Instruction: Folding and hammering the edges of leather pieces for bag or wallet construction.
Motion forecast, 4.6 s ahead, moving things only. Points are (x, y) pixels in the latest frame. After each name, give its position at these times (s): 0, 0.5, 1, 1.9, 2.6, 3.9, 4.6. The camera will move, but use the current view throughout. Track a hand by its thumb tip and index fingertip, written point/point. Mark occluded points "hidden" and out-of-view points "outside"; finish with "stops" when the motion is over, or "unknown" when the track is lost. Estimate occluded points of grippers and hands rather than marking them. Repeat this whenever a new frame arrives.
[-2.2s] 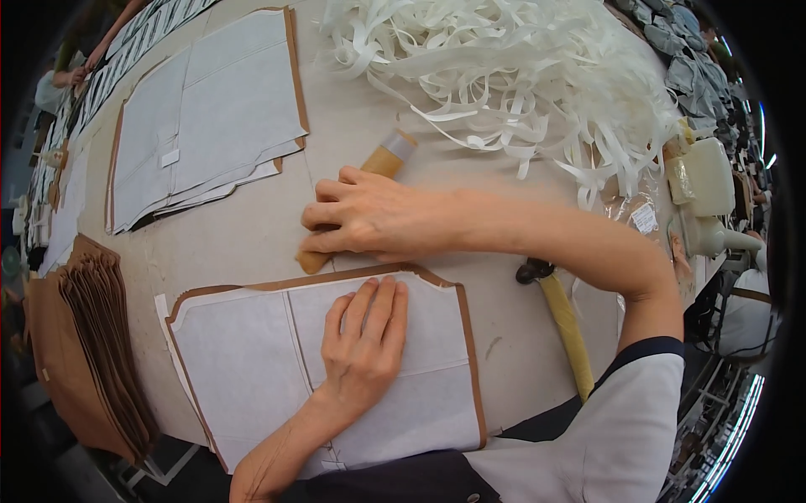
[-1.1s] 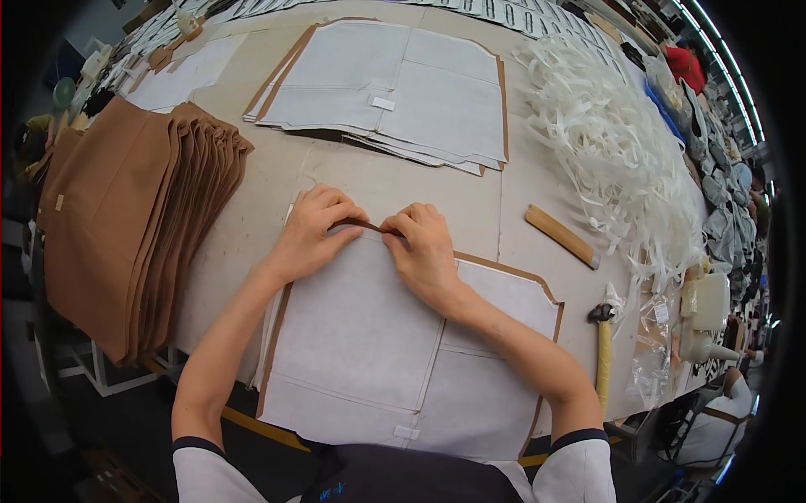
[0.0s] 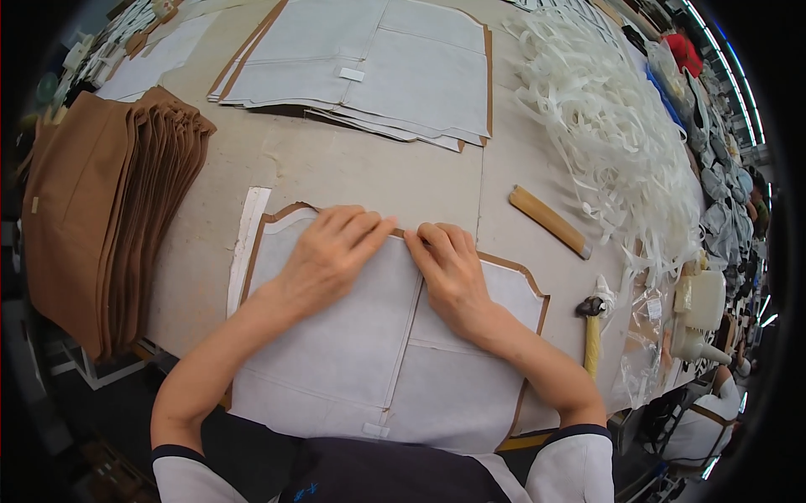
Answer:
flat wooden folding tool with metal tip: (550, 221) (550, 221) (550, 221) (550, 221) (550, 221) (548, 221) (404, 174)
left hand: (358, 249)/(379, 225) (380, 267)/(407, 240) (350, 267)/(368, 242) (304, 275)/(295, 248) (301, 275)/(294, 245) (301, 260)/(306, 240) (308, 259)/(327, 227)
right hand: (421, 265)/(411, 234) (451, 275)/(440, 247) (448, 282)/(438, 257) (306, 223)/(307, 217) (318, 237)/(304, 236) (540, 231)/(548, 207) (391, 219)/(366, 212)

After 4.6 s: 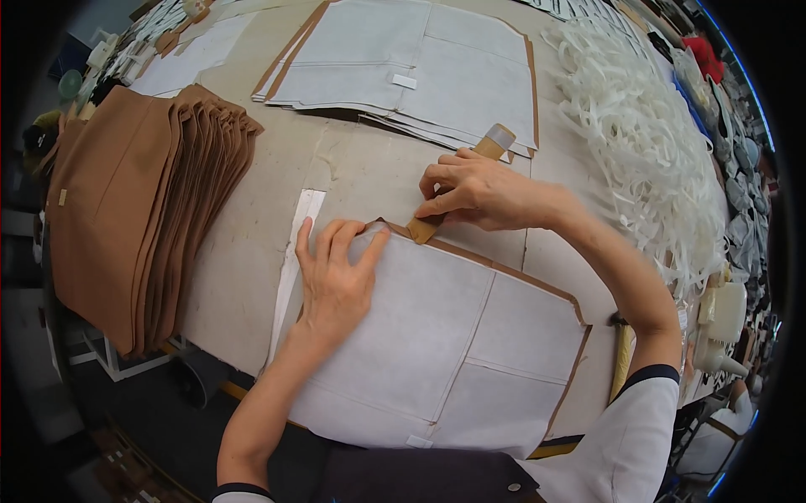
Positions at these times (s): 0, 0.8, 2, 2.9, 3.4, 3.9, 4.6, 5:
flat wooden folding tool with metal tip: (461, 184) (422, 162) (355, 160) (547, 215) stops
hammer with yellow handle: (623, 358) (623, 358) (623, 358) (623, 358) (628, 368) (645, 358) (609, 357) (611, 348)
left hand: (360, 263)/(382, 232) (359, 269)/(376, 234) (366, 264)/(364, 249) (363, 250)/(365, 229) (369, 247)/(377, 230) (537, 310)/(561, 295) (536, 311)/(558, 297) (535, 311)/(553, 299)
right hand: (445, 226)/(421, 219) (419, 201)/(408, 213) (387, 216)/(374, 221) (403, 247)/(389, 226) (612, 333)/(624, 316) (623, 335)/(644, 310) (580, 316)/(603, 288) (572, 313)/(595, 281)

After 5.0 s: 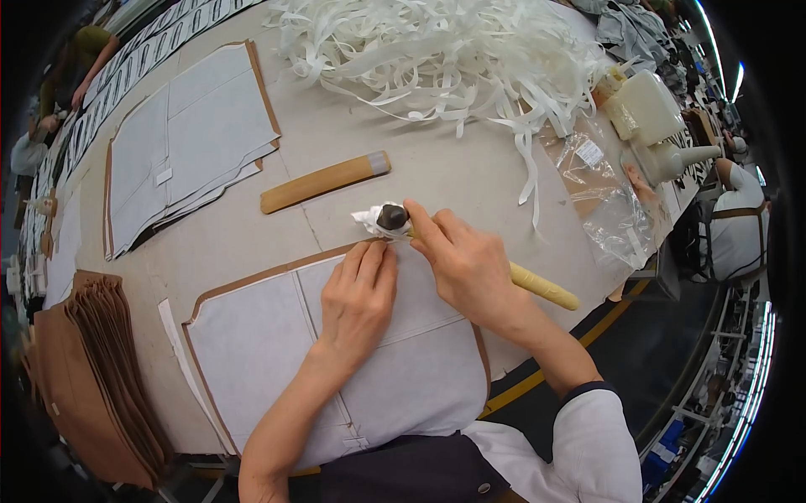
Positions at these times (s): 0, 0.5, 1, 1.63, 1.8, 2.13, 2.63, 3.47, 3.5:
hammer with yellow handle: (479, 259) (479, 268) (367, 262) (370, 272) (296, 278) (262, 284) (234, 287) (262, 290) (271, 288)
left hand: (387, 269)/(390, 248) (363, 292)/(363, 268) (315, 317)/(300, 290) (290, 332)/(267, 306) (256, 335)/(226, 315) (257, 331)/(222, 309) (259, 334)/(224, 311) stops
right hand: (420, 248)/(414, 202) (429, 254)/(424, 213) (322, 271)/(293, 231) (323, 273)/(295, 238) (273, 286)/(239, 254) (237, 291)/(204, 267) (226, 291)/(183, 269) (239, 291)/(206, 268) (245, 289)/(213, 266)

